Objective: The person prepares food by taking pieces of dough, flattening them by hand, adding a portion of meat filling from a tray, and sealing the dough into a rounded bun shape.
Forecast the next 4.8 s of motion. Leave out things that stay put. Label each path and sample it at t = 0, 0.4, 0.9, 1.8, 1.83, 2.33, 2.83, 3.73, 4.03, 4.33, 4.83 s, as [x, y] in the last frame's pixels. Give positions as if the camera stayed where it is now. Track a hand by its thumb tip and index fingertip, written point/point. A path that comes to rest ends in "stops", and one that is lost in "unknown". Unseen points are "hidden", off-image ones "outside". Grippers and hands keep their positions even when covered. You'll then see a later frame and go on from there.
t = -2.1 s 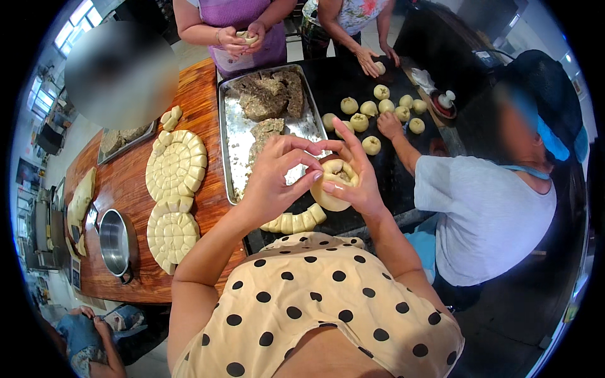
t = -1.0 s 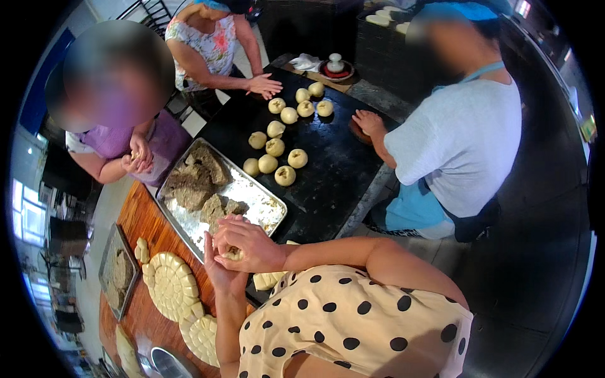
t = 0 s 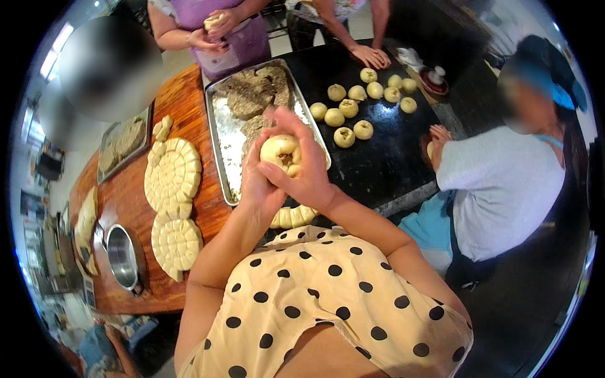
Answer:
filled dough bun: [281, 155] [293, 161] [291, 166] [309, 157] [305, 157] [295, 174] [303, 171] [312, 168] [330, 161] [328, 162] [342, 160]
left hand: [260, 135]/[279, 128] [266, 134]/[288, 130] [268, 141]/[287, 132] [278, 128]/[304, 122] [276, 129]/[300, 121] [285, 138]/[306, 132] [295, 153]/[309, 151] [306, 155]/[319, 154] [318, 144]/[331, 144] [324, 140]/[337, 146] [327, 141]/[349, 142]
right hand: [260, 169]/[275, 118] [279, 158]/[281, 142] [276, 157]/[276, 150] [316, 140]/[302, 127] [315, 140]/[303, 124] [305, 158]/[295, 143] [312, 168]/[308, 150] [311, 162]/[322, 140] [326, 150]/[325, 136] [320, 158]/[326, 133] [334, 152]/[339, 138]

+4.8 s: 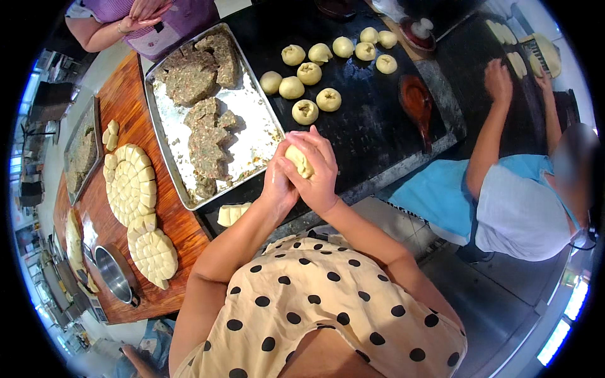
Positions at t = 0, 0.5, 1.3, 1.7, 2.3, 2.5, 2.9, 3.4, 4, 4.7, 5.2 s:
filled dough bun: [299, 161] [327, 134] [363, 82] stops
piece of pale dough: [276, 199] [276, 199] [276, 199] [281, 200] [326, 180] [330, 183] [325, 181] [326, 178] [331, 176] [330, 175] [321, 180]
left hand: [278, 134]/[308, 129] [297, 128]/[313, 124] [290, 205]/[276, 187] [287, 207]/[280, 200] [276, 210]/[270, 194] [275, 208]/[272, 196] [274, 206]/[273, 195] [265, 213]/[264, 203] [269, 220]/[268, 209] [275, 218]/[274, 210] [287, 200]/[280, 183]
right hand: [285, 158]/[289, 139] [340, 116]/[332, 102] [301, 200]/[276, 178] [294, 200]/[282, 186] [327, 157]/[340, 150] [320, 159]/[337, 144] [318, 155]/[331, 136] [319, 142]/[335, 125] [310, 165]/[320, 142] [345, 166]/[353, 157] [322, 184]/[326, 180]

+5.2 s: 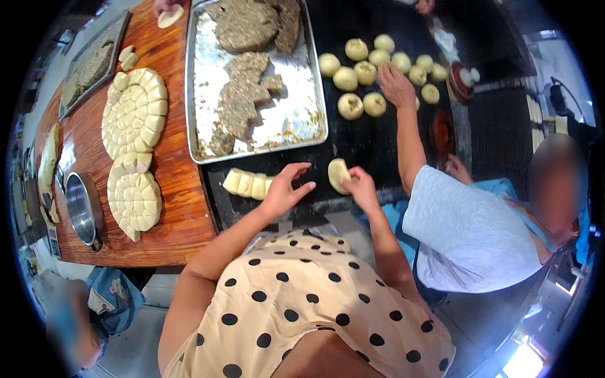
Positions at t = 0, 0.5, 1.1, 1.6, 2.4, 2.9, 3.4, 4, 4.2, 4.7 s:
piece of pale dough: [339, 176] [266, 164] [252, 165] [256, 152] [275, 149] [290, 142] [283, 136] [288, 148] [283, 147] [263, 149]
portion of meat filling: [272, 85] [272, 85] [296, 100] [290, 104] [264, 153] [291, 156] [276, 146] [287, 154] [284, 157] [256, 156]
left hand: [311, 184]/[306, 165] [249, 150]/[266, 151] [242, 156]/[250, 152] [245, 143]/[256, 138] [255, 140]/[269, 128] [281, 132]/[292, 117] [265, 118]/[279, 109] [278, 126]/[290, 122] [279, 127]/[289, 124] [239, 119]/[269, 120]
right hand: [340, 179]/[344, 177] [290, 110]/[297, 91] [296, 118]/[301, 92] [286, 118]/[294, 96] [294, 148]/[296, 113] [318, 123]/[296, 110] [293, 116]/[293, 97] [297, 122]/[292, 108] [290, 124]/[284, 114] [274, 135]/[278, 116]

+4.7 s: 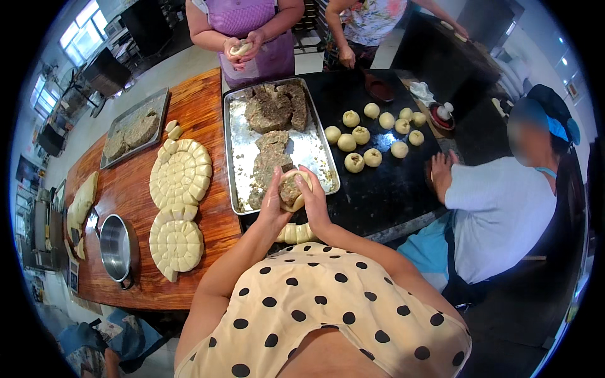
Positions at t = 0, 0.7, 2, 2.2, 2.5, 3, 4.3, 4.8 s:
piece of pale dough: [293, 191] [290, 186] [295, 177] [296, 176] [310, 173] [303, 177] [332, 189] [327, 202]
portion of meat filling: [289, 191] [290, 188] [295, 180] [296, 179] [298, 177] [302, 174] [336, 189] [330, 205]
left hand: [276, 168]/[296, 171] [269, 156]/[288, 154] [275, 156]/[287, 154] [279, 146]/[297, 151] [293, 164]/[303, 162] [290, 147]/[304, 152] [334, 184]/[333, 165] [332, 193]/[332, 175]
right hand: [301, 176]/[301, 167] [297, 165]/[293, 156] [295, 165]/[292, 156] [314, 156]/[305, 155] [309, 164]/[308, 158] [328, 150]/[303, 156] [312, 205]/[340, 157] [316, 228]/[331, 167]

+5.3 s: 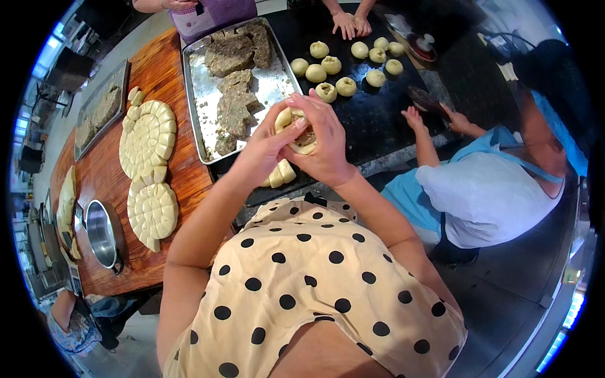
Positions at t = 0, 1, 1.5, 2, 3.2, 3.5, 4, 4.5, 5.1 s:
piece of pale dough: [297, 130] [296, 116] [309, 112] [300, 111] [291, 112] [308, 131] [309, 151] [325, 143] [350, 102]
portion of meat filling: [302, 134] [297, 116] [308, 107] [304, 109] hidden hidden hidden hidden hidden
left hand: [299, 120]/[301, 102] [293, 99]/[302, 92] [293, 96]/[303, 87] [253, 71]/[290, 66] [268, 87]/[297, 83] [292, 86]/[329, 87] [308, 103]/[341, 112] [320, 98]/[348, 111] [331, 55]/[362, 80]
right hand: [279, 147]/[294, 97] [282, 132]/[299, 74] [291, 116]/[296, 81] [278, 129]/[297, 76] [270, 118]/[277, 86] [278, 128]/[290, 111] [292, 132]/[302, 125] [301, 148]/[317, 99] [356, 95]/[351, 94]

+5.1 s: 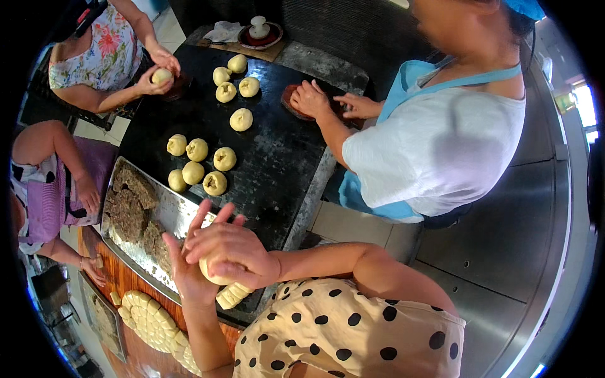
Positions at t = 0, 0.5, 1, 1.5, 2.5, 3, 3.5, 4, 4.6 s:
piece of pale dough: [218, 266] [204, 256] [217, 255] [199, 244] [222, 241] [220, 220] [214, 137] stops
piece of pale dough: [249, 275] [249, 275] [249, 275] [249, 275] [249, 275] [249, 275] [249, 275] [253, 276] [270, 224]
left hand: [165, 233]/[211, 204] [206, 242]/[200, 227] [174, 211]/[214, 187] [181, 229]/[189, 216] [205, 225]/[218, 208] [207, 220]/[222, 208] [243, 285]/[233, 278] [261, 286]/[242, 275] [253, 285]/[242, 279]
right hand: [213, 272]/[211, 268] [197, 258]/[183, 236] [213, 253]/[196, 242] [192, 235]/[178, 226] [213, 249]/[204, 237] [212, 208]/[206, 207] [224, 146]/[219, 135] [266, 277]/[244, 271] [261, 216]/[267, 196]

